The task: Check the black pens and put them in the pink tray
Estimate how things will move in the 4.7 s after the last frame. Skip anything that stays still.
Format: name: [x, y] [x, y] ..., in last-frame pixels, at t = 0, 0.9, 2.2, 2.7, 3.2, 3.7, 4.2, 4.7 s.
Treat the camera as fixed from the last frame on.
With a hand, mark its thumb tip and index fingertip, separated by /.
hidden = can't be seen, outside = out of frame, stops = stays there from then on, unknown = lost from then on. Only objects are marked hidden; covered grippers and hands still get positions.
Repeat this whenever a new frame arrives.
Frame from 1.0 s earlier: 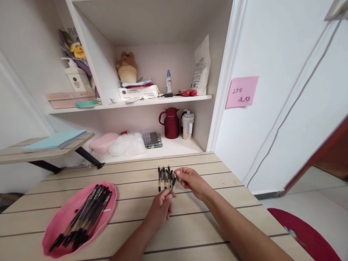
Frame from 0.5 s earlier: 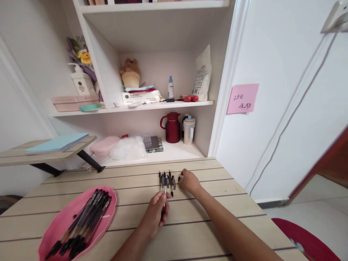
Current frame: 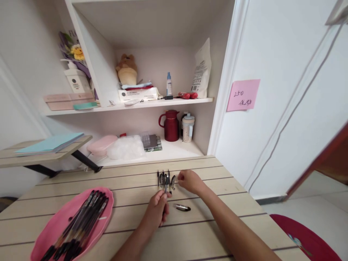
black gel pen: [166, 188] [169, 191] [176, 194] [168, 195] [153, 182] [83, 206] hidden hidden
clear pen cap with black clip: [182, 208] [182, 171] [186, 177] [174, 182] [164, 174] [91, 194] hidden hidden
left hand: [168, 195]/[171, 195] [171, 198]/[173, 199] [174, 203]/[177, 203] [169, 201]/[172, 201] [150, 187]/[153, 182] [78, 216]/[79, 221] [149, 200]/[152, 200] [173, 193]/[173, 185]
right hand: [181, 182]/[180, 182] [182, 174]/[180, 174] [186, 181]/[180, 179] [171, 185]/[171, 184] [181, 169]/[181, 173] [180, 177]/[182, 181] [182, 181]/[182, 185] [182, 184]/[181, 187]

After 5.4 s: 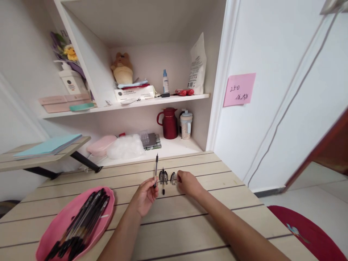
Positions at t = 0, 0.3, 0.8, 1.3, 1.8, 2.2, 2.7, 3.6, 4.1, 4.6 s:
black gel pen: [156, 171] [156, 175] [172, 187] [174, 187] [173, 187] [173, 187] [173, 186] [172, 187] [159, 179] [169, 182]
clear pen cap with black clip: [173, 178] [173, 178] [173, 178] [173, 178] [173, 178] [173, 178] [173, 178] [173, 178] [172, 178] [179, 164]
left hand: [156, 181]/[157, 178] [159, 186]/[157, 184] [172, 201]/[170, 197] [172, 203]/[171, 198] [173, 202]/[171, 198] [172, 202]/[171, 196] [172, 201]/[173, 193] [172, 200]/[172, 193] [163, 189]/[162, 185] [168, 194]/[169, 189]
right hand: [182, 183]/[178, 183] [178, 185]/[176, 186] [180, 166]/[179, 165] [178, 167]/[178, 167] [175, 170]/[179, 173] [175, 169]/[179, 173] [176, 169]/[176, 170] [176, 170]/[179, 172] [178, 183]/[173, 181] [183, 164]/[181, 162]

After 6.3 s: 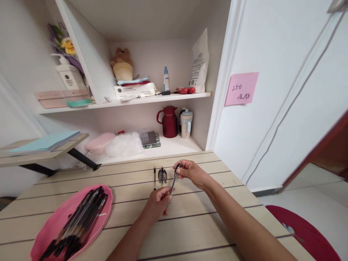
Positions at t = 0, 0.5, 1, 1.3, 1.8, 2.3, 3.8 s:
black gel pen: [172, 186] [171, 186] [135, 163] [82, 202] hidden hidden hidden
clear pen cap with black clip: [177, 171] [176, 172] [139, 151] [93, 185] hidden hidden hidden
left hand: [171, 197]/[173, 188] [170, 197]/[173, 191] [132, 178]/[135, 173] [73, 217]/[76, 221] [105, 203]/[109, 199] [166, 187]/[164, 180] [167, 189]/[168, 195]
right hand: [177, 172]/[175, 169] [173, 171]/[173, 170] [178, 177]/[179, 182] [178, 181]/[179, 184] [178, 181]/[178, 184] [178, 179]/[178, 182] [180, 169]/[179, 168]

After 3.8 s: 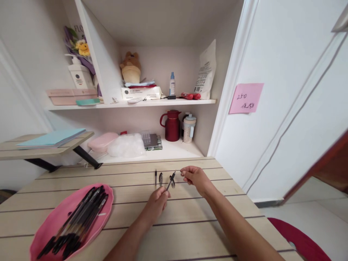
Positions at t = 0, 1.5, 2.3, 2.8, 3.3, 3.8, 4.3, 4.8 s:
black gel pen: [169, 185] [171, 188] [171, 188] [170, 189] [162, 182] [172, 187] [171, 186] [168, 190]
clear pen cap with black clip: [173, 181] [173, 181] [173, 181] [173, 181] [170, 179] [182, 168] [178, 172] [172, 179]
right hand: [183, 173]/[182, 173] [178, 174]/[178, 177] [177, 175]/[180, 178] [177, 175]/[178, 178] [172, 188]/[171, 189] [184, 167]/[185, 165] [180, 170]/[180, 167] [175, 177]/[176, 175]

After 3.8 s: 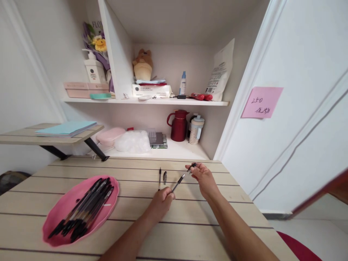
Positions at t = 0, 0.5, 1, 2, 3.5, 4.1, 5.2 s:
black gel pen: [160, 179] [160, 179] [160, 179] [160, 179] [154, 179] [160, 181] [173, 181]
clear pen cap with black clip: [191, 167] [186, 171] [180, 177] hidden hidden hidden hidden
right hand: [191, 168]/[191, 165] [186, 170]/[186, 167] [180, 176]/[181, 174] [181, 184]/[180, 188] [164, 184]/[167, 177] [176, 179]/[174, 178] [180, 169]/[180, 170]

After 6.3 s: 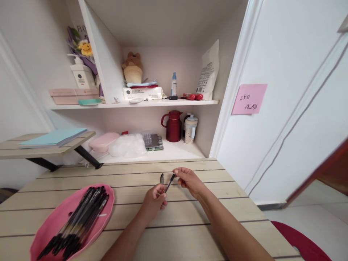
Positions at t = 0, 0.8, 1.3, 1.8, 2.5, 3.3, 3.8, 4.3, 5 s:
black gel pen: [169, 185] [169, 185] [168, 185] [153, 180] [162, 179] [160, 183] [160, 186] [112, 183] [84, 203]
clear pen cap with black clip: [162, 178] [162, 178] [162, 178] [162, 175] [171, 165] [165, 173] [165, 178] [121, 175] [88, 194]
left hand: [167, 195]/[167, 191] [167, 196]/[168, 190] [166, 194]/[165, 191] [154, 184]/[154, 187] [162, 188]/[162, 191] [160, 188]/[161, 191] [159, 191]/[162, 189] [109, 189]/[115, 187] [89, 211]/[83, 204]
right hand: [175, 173]/[176, 175] [175, 174]/[176, 175] [174, 172]/[174, 175] [160, 179]/[164, 172] [169, 164]/[171, 162] [164, 169]/[164, 171] [165, 169]/[164, 171] [161, 176]/[159, 180] [159, 188]/[159, 192]

